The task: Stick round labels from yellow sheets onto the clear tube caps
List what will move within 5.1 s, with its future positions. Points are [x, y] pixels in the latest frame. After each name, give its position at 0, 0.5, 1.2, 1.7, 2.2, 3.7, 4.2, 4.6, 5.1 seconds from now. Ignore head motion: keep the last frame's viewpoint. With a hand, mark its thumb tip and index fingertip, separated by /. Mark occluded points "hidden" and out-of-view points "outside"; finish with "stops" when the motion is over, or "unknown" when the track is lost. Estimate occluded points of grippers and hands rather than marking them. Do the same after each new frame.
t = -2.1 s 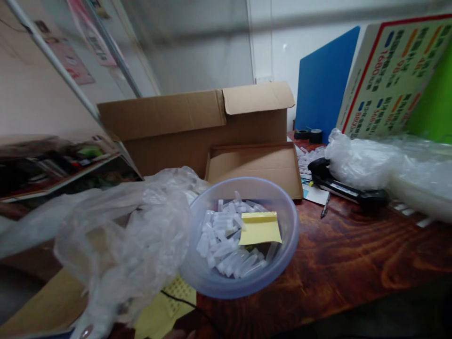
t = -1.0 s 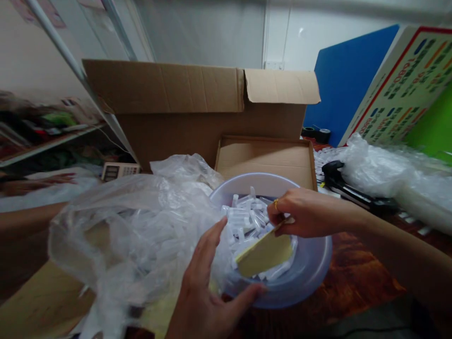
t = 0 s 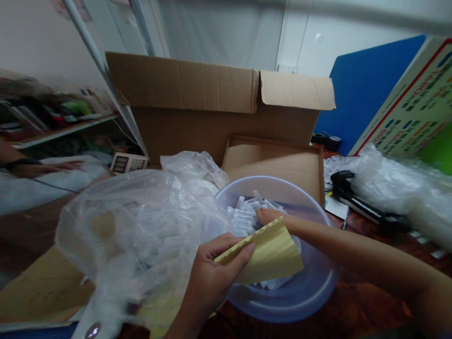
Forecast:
yellow label sheet with folded edge: [268, 253] [292, 288] [292, 295] [292, 296] [292, 295] [306, 261] [302, 259] [308, 252] [316, 266]
bunch of clear capped tubes: hidden hidden hidden hidden hidden [257, 229] [258, 210] [261, 214] [267, 239]
left hand: [254, 247]/[256, 251] [275, 292]/[270, 286] [275, 309]/[275, 302] [276, 314]/[272, 304] [277, 305]/[275, 303] [287, 245]/[288, 248] [286, 237]/[281, 240] [288, 230]/[284, 233] [300, 250]/[292, 247]
right hand: [255, 226]/[256, 221] [259, 189]/[261, 193] [273, 223]/[262, 222] [263, 222]/[260, 219] [242, 228]/[235, 217] [255, 228]/[244, 224] [251, 206]/[256, 197] [260, 208]/[257, 201] [264, 221]/[252, 226]

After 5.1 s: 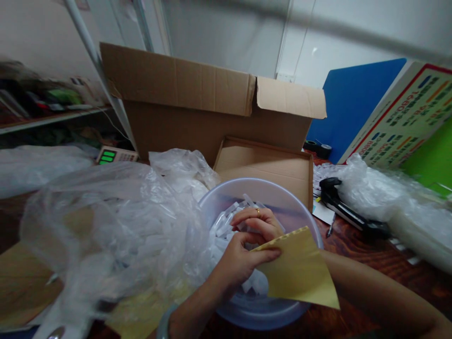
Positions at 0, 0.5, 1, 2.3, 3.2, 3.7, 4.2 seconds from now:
yellow label sheet with folded edge: [297, 268] [301, 277] [304, 281] [268, 288] [269, 276] [277, 278] [279, 276]
bunch of clear capped tubes: [251, 240] [254, 238] [255, 238] [240, 240] [235, 240] [239, 259] [240, 265]
left hand: [282, 252]/[275, 250] [282, 265]/[277, 274] [279, 269]/[277, 269] [261, 265]/[262, 271] [253, 265]/[258, 258] [257, 267]/[249, 254] [256, 265]/[251, 251]
right hand: [248, 222]/[236, 226] [249, 203]/[243, 235] [258, 205]/[239, 221] [269, 249]/[267, 243] [276, 238]/[279, 241] [263, 249]/[265, 249] [265, 243]/[268, 221]

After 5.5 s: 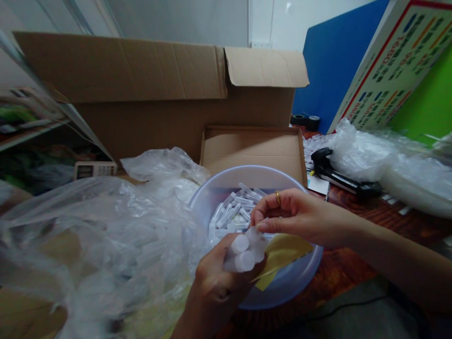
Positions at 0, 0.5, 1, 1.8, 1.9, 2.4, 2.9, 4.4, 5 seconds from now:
yellow label sheet with folded edge: [281, 257] [280, 259] [282, 262] [260, 257] [265, 258] [269, 254] [275, 244] [292, 253] [284, 254]
bunch of clear capped tubes: [246, 251] [246, 251] [249, 251] [229, 234] [233, 236] [237, 241] [239, 239] [254, 248] [253, 248]
left hand: [261, 257]/[253, 251] [263, 258]/[254, 251] [260, 256]/[257, 247] [253, 253]/[254, 249] [255, 256]/[256, 250] [259, 255]/[256, 236] [259, 258]/[264, 249] [270, 261]/[268, 251] [269, 257]/[265, 252]
right hand: [248, 232]/[258, 234] [247, 232]/[260, 236] [255, 264]/[246, 214] [275, 234]/[280, 237] [271, 230]/[278, 230] [249, 236]/[255, 238] [256, 217]/[264, 205] [252, 234]/[256, 237] [250, 239]/[252, 230]

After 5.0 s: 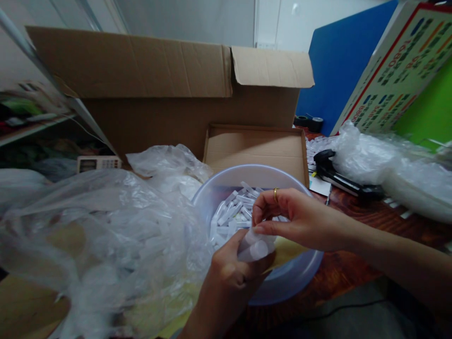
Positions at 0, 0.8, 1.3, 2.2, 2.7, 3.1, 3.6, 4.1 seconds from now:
yellow label sheet with folded edge: [286, 251] [268, 239] [270, 242] [285, 255] [302, 280] [292, 272] [242, 324] outside
bunch of clear capped tubes: [256, 245] [236, 232] [237, 230] [252, 241] [241, 232] [236, 235] [209, 253] [177, 275]
left hand: [271, 254]/[268, 249] [252, 251]/[258, 242] [258, 250]/[260, 244] [271, 265]/[274, 262] [267, 263]/[246, 262] [260, 269]/[245, 259] outside/[251, 293] outside
right hand: [254, 234]/[256, 226] [294, 226]/[292, 222] [290, 228]/[297, 227] [251, 251]/[249, 231] [268, 241]/[231, 212] [251, 256]/[227, 231] [226, 294]/[222, 301] [159, 241]/[179, 255]

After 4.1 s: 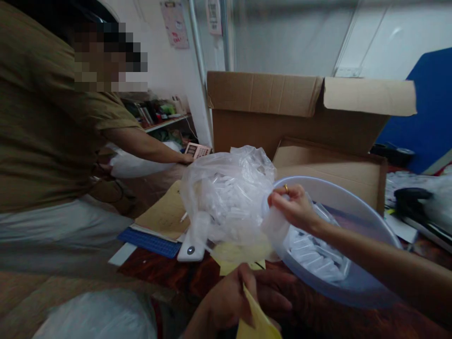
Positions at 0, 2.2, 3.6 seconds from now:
yellow label sheet with folded edge: [256, 318] [246, 314] [248, 280]
large clear plastic bag of tubes: [227, 202] [227, 202] [235, 191]
right hand: [270, 198]/[276, 213] outside [260, 298]/[261, 272]

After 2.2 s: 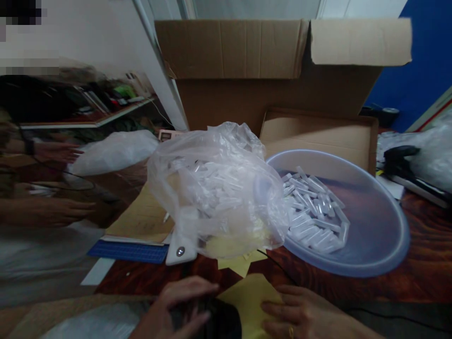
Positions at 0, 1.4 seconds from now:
yellow label sheet with folded edge: [251, 303] [248, 268]
large clear plastic bag of tubes: [218, 193] [217, 179]
right hand: outside/[261, 334] [262, 284]/[261, 257]

